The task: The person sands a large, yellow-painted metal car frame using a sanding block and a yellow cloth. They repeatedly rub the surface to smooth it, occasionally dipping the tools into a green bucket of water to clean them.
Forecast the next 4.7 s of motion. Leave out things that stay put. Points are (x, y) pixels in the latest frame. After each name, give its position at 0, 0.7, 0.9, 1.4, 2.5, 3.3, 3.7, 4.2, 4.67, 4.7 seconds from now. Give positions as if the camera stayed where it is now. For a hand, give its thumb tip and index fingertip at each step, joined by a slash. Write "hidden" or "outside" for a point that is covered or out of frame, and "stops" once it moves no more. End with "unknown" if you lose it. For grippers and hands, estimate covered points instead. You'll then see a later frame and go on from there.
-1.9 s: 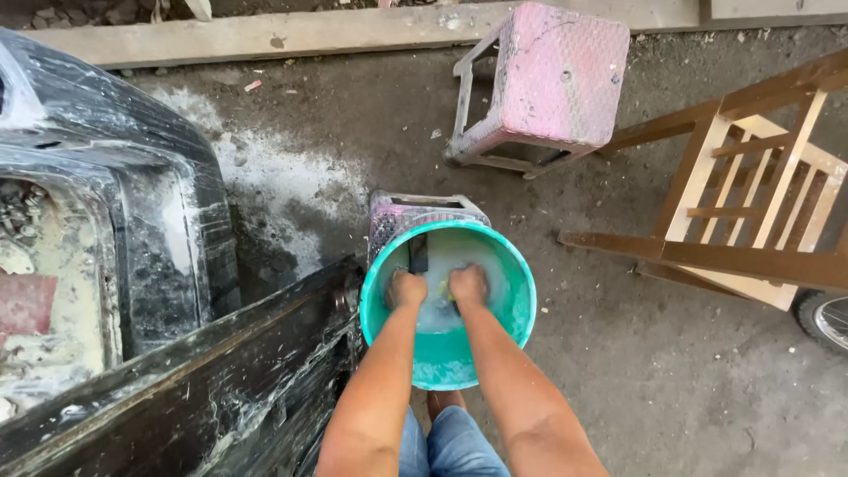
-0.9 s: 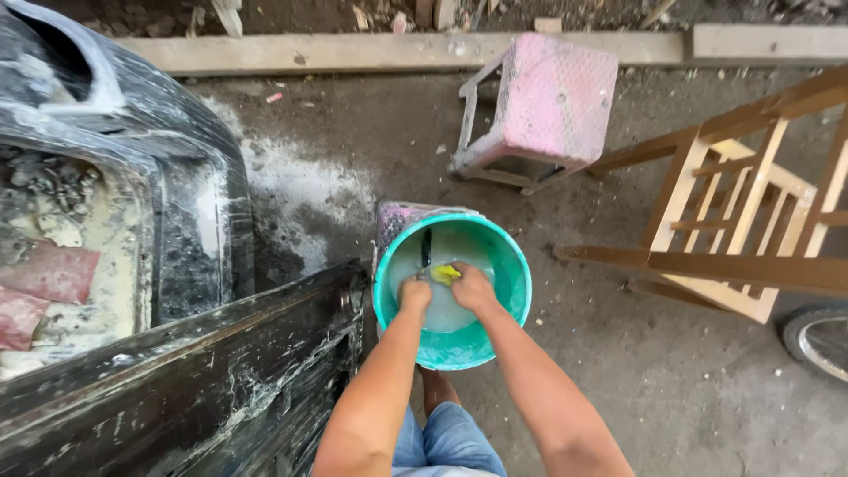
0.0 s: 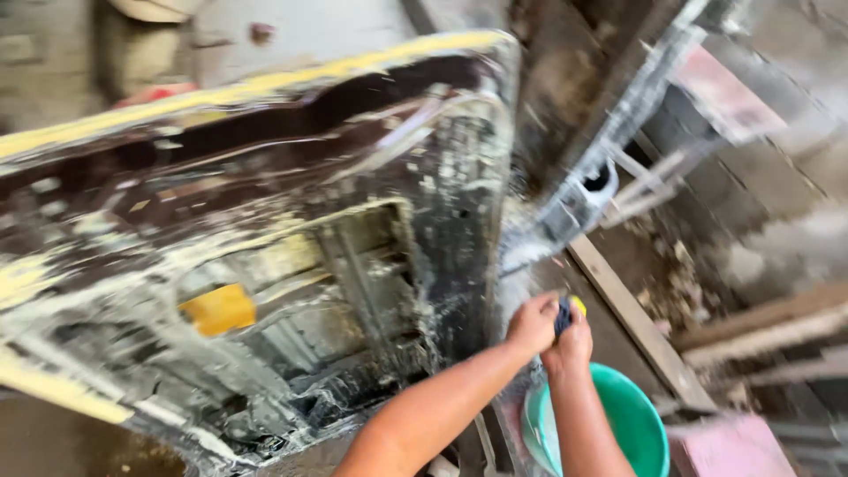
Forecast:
gray sanding block: (562, 315) (14, 205) outside (180, 153) (37, 185) (11, 185) (64, 183) (57, 177) (58, 184) (45, 179)
yellow cloth: (576, 306) (128, 182) (49, 199) (235, 117) (137, 139) (57, 163) (67, 157) (65, 153) (73, 152) (73, 152)
left hand: (556, 303)/(556, 294) (50, 211)/(20, 192) (8, 210)/outside (227, 175)/(179, 140) (138, 192)/(79, 173) (112, 218)/(59, 184) (127, 226)/(74, 185) (119, 228)/(81, 185) (114, 228)/(73, 182) (113, 228)/(73, 182)
right hand: (573, 302)/(561, 297) (59, 207)/(29, 179) (72, 203)/(29, 179) (238, 124)/(231, 97) (135, 148)/(128, 119) (62, 171)/(45, 145) (64, 160)/(57, 134) (64, 158)/(57, 133) (70, 158)/(69, 133) (71, 158)/(71, 133)

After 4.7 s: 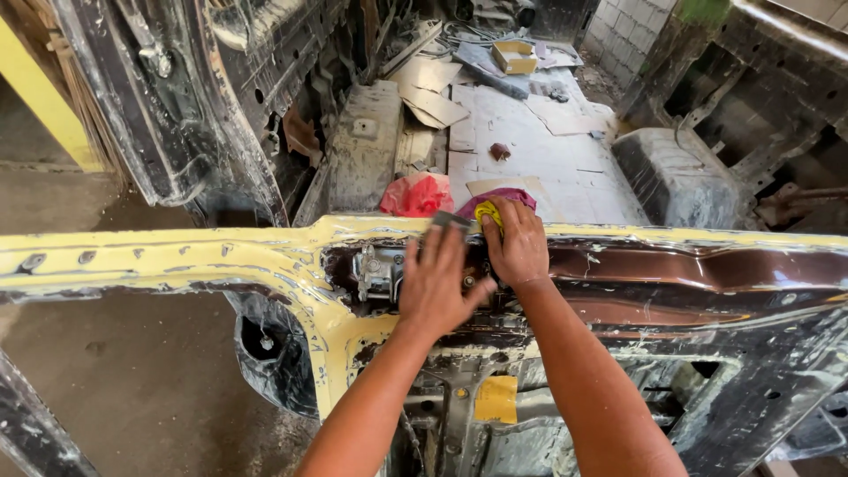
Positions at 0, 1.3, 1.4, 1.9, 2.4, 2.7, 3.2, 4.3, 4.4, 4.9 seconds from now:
gray sanding block: (450, 224) (406, 228) (391, 226) (365, 228) (335, 232) (344, 231) (348, 237) (360, 238) (333, 225) (325, 228)
yellow cloth: (488, 212) (494, 215) (494, 214) (491, 214) (361, 225) (418, 212) stops
left hand: (494, 282)/(458, 231) (459, 279)/(410, 232) (454, 272)/(401, 228) (418, 281)/(374, 235) (352, 273)/(335, 244) (344, 287)/(341, 246) (350, 299)/(345, 244) (342, 290)/(353, 234) (335, 286)/(345, 230) (348, 292)/(340, 239)
right hand: (486, 216)/(493, 198) (492, 219)/(499, 199) (491, 218)/(499, 200) (491, 219)/(498, 200) (363, 235)/(362, 208) (417, 226)/(420, 197) (418, 229)/(424, 201) stops

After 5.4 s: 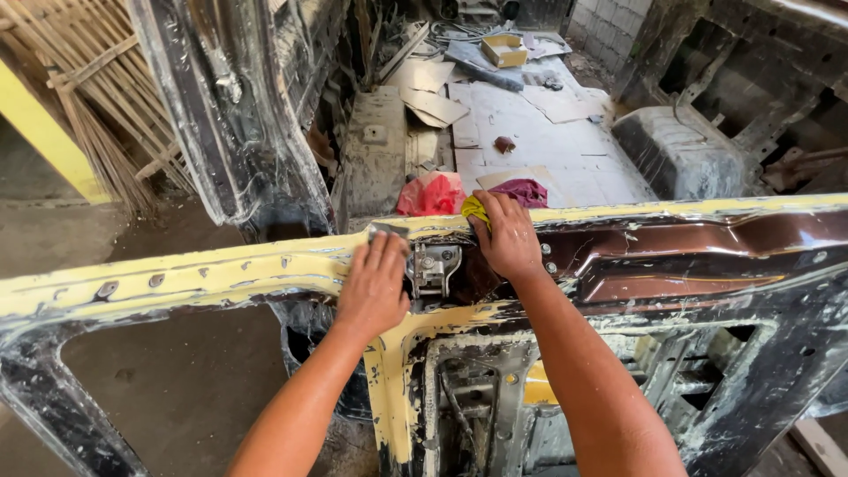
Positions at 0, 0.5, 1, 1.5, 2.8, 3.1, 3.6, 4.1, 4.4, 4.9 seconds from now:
gray sanding block: (387, 236) (395, 240) (391, 234) (398, 245) (371, 242) (351, 236) (373, 242) (375, 250) (367, 248) (345, 241)
yellow cloth: (474, 208) (472, 206) (467, 199) (466, 198) (466, 199) (466, 198) (402, 186) (375, 195) (447, 198) (447, 205)
left hand: (398, 289)/(394, 236) (407, 284)/(394, 242) (396, 273)/(392, 229) (407, 283)/(396, 244) (399, 282)/(360, 236) (401, 283)/(358, 238) (402, 288)/(367, 241) (402, 287)/(361, 247) (398, 283)/(366, 239) (393, 283)/(364, 238)
right hand: (472, 218)/(477, 192) (471, 216)/(475, 190) (462, 203)/(471, 186) (463, 201)/(470, 186) (463, 203)/(472, 187) (464, 202)/(472, 186) (399, 192)/(403, 175) (368, 193)/(383, 189) (437, 205)/(449, 198) (439, 208)/(453, 189)

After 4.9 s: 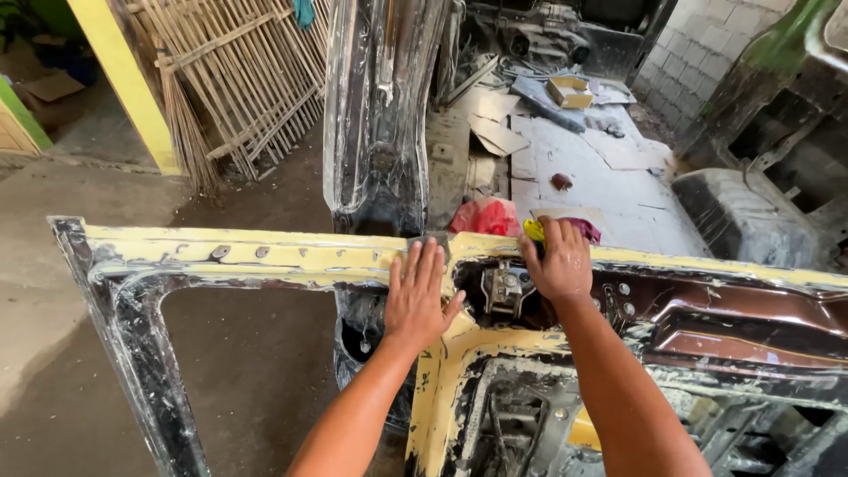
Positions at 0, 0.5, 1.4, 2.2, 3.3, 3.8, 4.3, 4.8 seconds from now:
gray sanding block: (428, 248) (430, 245) (453, 254) (431, 249) (422, 247) (427, 251) stops
right hand: (526, 232)/(542, 216) (515, 245)/(533, 217) stops

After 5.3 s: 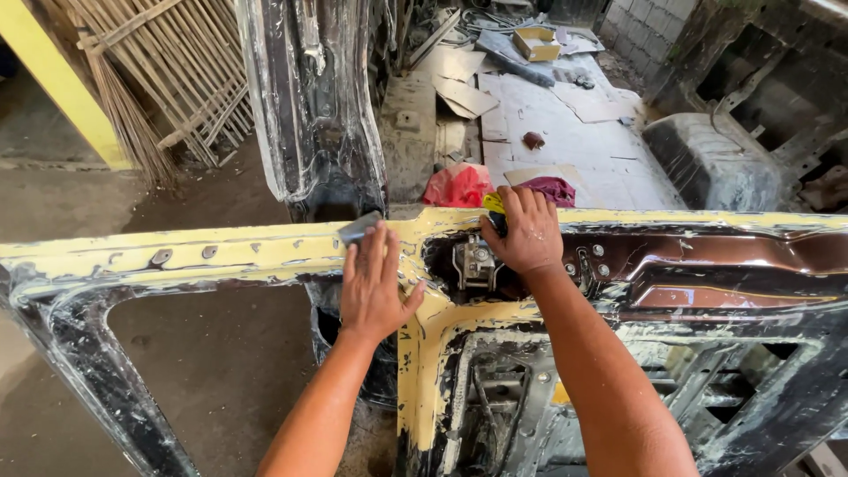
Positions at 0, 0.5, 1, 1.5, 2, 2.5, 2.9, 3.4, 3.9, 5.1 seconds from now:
gray sanding block: (362, 229) (380, 237) (397, 236) (383, 227) (412, 234) (357, 227) (371, 225) (403, 235) (417, 239) (365, 226)
left hand: (418, 280)/(389, 232) (423, 278)/(397, 234) (432, 286)/(405, 240) (432, 279)/(402, 232) (444, 281)/(413, 230) (416, 269)/(376, 229) (423, 271)/(387, 231) (434, 285)/(406, 241) (441, 283)/(413, 236) (417, 266)/(380, 230)

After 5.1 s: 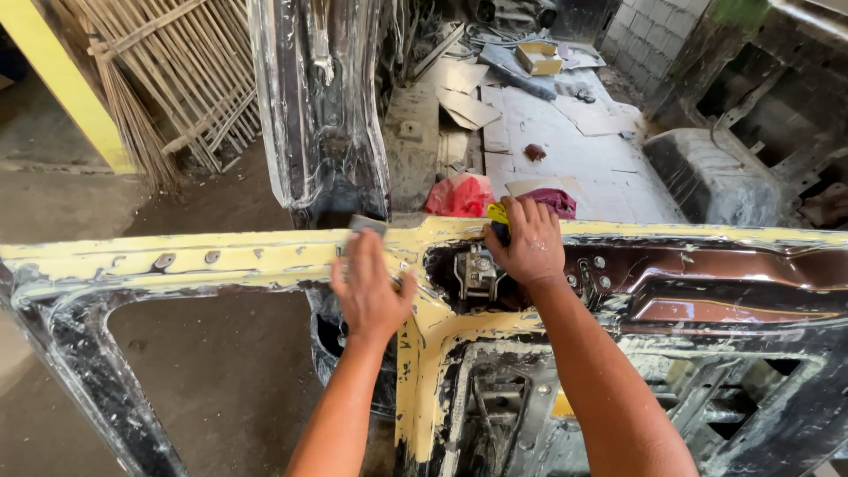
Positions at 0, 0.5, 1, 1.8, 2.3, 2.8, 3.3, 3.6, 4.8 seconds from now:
gray sanding block: (367, 229) (395, 235) (384, 234) (409, 223) (409, 224) (426, 222) (424, 228) (422, 221) (421, 215)
yellow cloth: (497, 212) (497, 210) (477, 178) (508, 196) stops
left hand: (417, 270)/(382, 233) (423, 276)/(389, 235) (416, 280)/(380, 237) (452, 286)/(430, 223) (445, 296)/(425, 238) (441, 255)/(430, 225) (421, 237)/(417, 193) (423, 231)/(416, 191) (425, 229)/(415, 191)
right hand: (488, 226)/(506, 196) (489, 224)/(506, 195) (460, 186)/(472, 175) (503, 201)/(514, 189) stops

